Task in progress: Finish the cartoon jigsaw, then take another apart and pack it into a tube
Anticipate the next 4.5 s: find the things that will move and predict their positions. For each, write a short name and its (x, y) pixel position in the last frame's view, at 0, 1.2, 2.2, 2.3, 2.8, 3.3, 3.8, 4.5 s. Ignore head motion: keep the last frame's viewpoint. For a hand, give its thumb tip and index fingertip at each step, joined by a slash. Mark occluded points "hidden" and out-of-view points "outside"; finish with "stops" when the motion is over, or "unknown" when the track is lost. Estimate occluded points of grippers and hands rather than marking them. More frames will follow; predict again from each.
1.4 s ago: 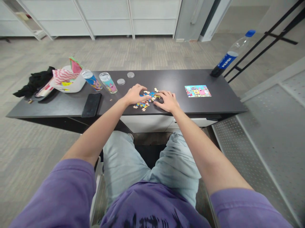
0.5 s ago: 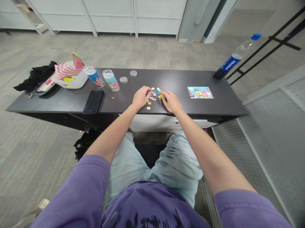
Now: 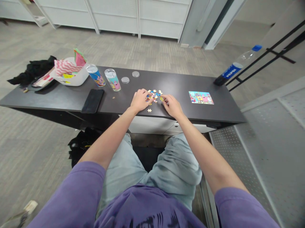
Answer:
left hand: (153, 99)/(151, 96) (150, 92)/(151, 92) (153, 93)/(152, 92) (155, 93)/(153, 93) (149, 90)/(150, 90) (152, 92)/(152, 93) (147, 96)/(149, 91) (144, 93)/(148, 92)
right hand: (163, 102)/(157, 100) (155, 99)/(154, 95) (152, 96)/(155, 97) (152, 96)/(154, 97) (152, 95)/(154, 95) (152, 93)/(154, 90) (157, 92)/(156, 91) (157, 99)/(157, 95)

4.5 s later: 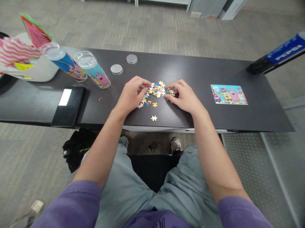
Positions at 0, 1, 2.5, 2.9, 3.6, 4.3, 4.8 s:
left hand: (144, 89)/(150, 87) (145, 103)/(143, 95) (148, 98)/(149, 95) (141, 90)/(145, 87) (154, 103)/(151, 84) (155, 99)/(155, 83) (153, 93)/(156, 91)
right hand: (163, 97)/(163, 90) (166, 101)/(167, 90) (161, 100)/(163, 89) (159, 96)/(160, 92) (167, 103)/(170, 90) (163, 101)/(165, 94) (165, 95)/(169, 94)

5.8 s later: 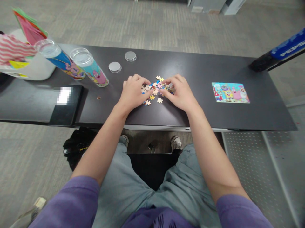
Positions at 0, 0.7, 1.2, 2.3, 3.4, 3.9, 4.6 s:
loose colorful jigsaw pieces: (155, 89) (154, 91) (160, 89) (164, 88) (162, 89) (163, 88) (165, 88)
left hand: (150, 92)/(149, 86) (149, 92)/(149, 88) (150, 93)/(150, 91) (161, 99)/(161, 93) (155, 95)/(160, 92) (152, 93)/(155, 92) (162, 96)/(165, 90)
right hand: (158, 91)/(159, 87) (154, 96)/(156, 90) (168, 95)/(171, 93) (169, 97)/(170, 96) (165, 96)/(166, 97) (168, 91)/(166, 85) (180, 87)/(176, 85)

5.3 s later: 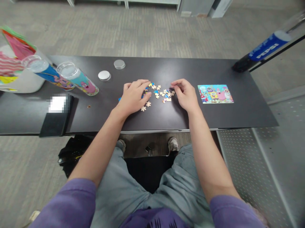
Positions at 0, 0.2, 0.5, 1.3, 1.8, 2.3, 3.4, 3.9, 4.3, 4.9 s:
loose colorful jigsaw pieces: (158, 93) (160, 95) (148, 97) (146, 98) (151, 98) (146, 100) (140, 99) (140, 99) stops
clear tube with dark blue cartoon label: (51, 73) (51, 73) (51, 73) (51, 73) (51, 73) (51, 73) (55, 72) (38, 86) (110, 94) (117, 91)
left hand: (150, 95)/(153, 86) (157, 98)/(160, 91) (145, 108)/(140, 88) (140, 103)/(137, 96) (148, 99)/(145, 89) (151, 108)/(150, 97) (71, 73)/(46, 62) (57, 80)/(22, 65) (119, 93)/(108, 82) (123, 99)/(112, 80)
right hand: (171, 86)/(171, 87) (173, 83)/(172, 86) (158, 94)/(163, 88) (157, 100)/(156, 89) (154, 109)/(157, 90) (140, 116)/(143, 87) (135, 108)/(138, 86) (136, 102)/(140, 89) (135, 100)/(143, 93) (137, 99)/(148, 102)

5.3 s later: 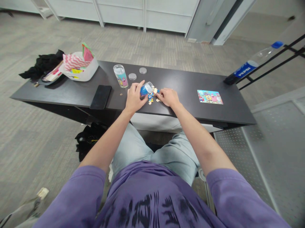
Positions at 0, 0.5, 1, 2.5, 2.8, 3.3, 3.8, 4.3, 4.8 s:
loose colorful jigsaw pieces: (154, 96) (159, 96) (163, 85) (157, 82) (158, 79) (155, 78) (152, 81) stops
right hand: (155, 94)/(158, 97) (159, 85)/(166, 92) (175, 62)/(171, 80) (172, 61)/(161, 69) (175, 63)/(163, 67) (178, 58)/(159, 65) (171, 56)/(153, 66) (170, 54)/(153, 66) (176, 57)/(155, 64)

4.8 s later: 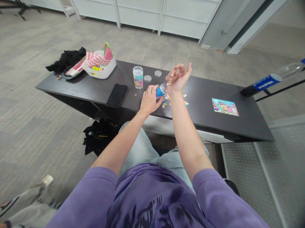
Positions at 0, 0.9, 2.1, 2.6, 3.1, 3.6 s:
loose colorful jigsaw pieces: (169, 84) (168, 94) (168, 98) (163, 95) stops
clear tube with dark blue cartoon label: (159, 92) (159, 91) (150, 86) stops
left hand: (162, 97)/(159, 86) (161, 97)/(159, 87) (158, 88)/(150, 83) stops
right hand: (198, 65)/(175, 69) (192, 64)/(169, 72) (169, 110)/(184, 95) (158, 99)/(162, 89) (161, 95)/(164, 93) (162, 95)/(163, 95)

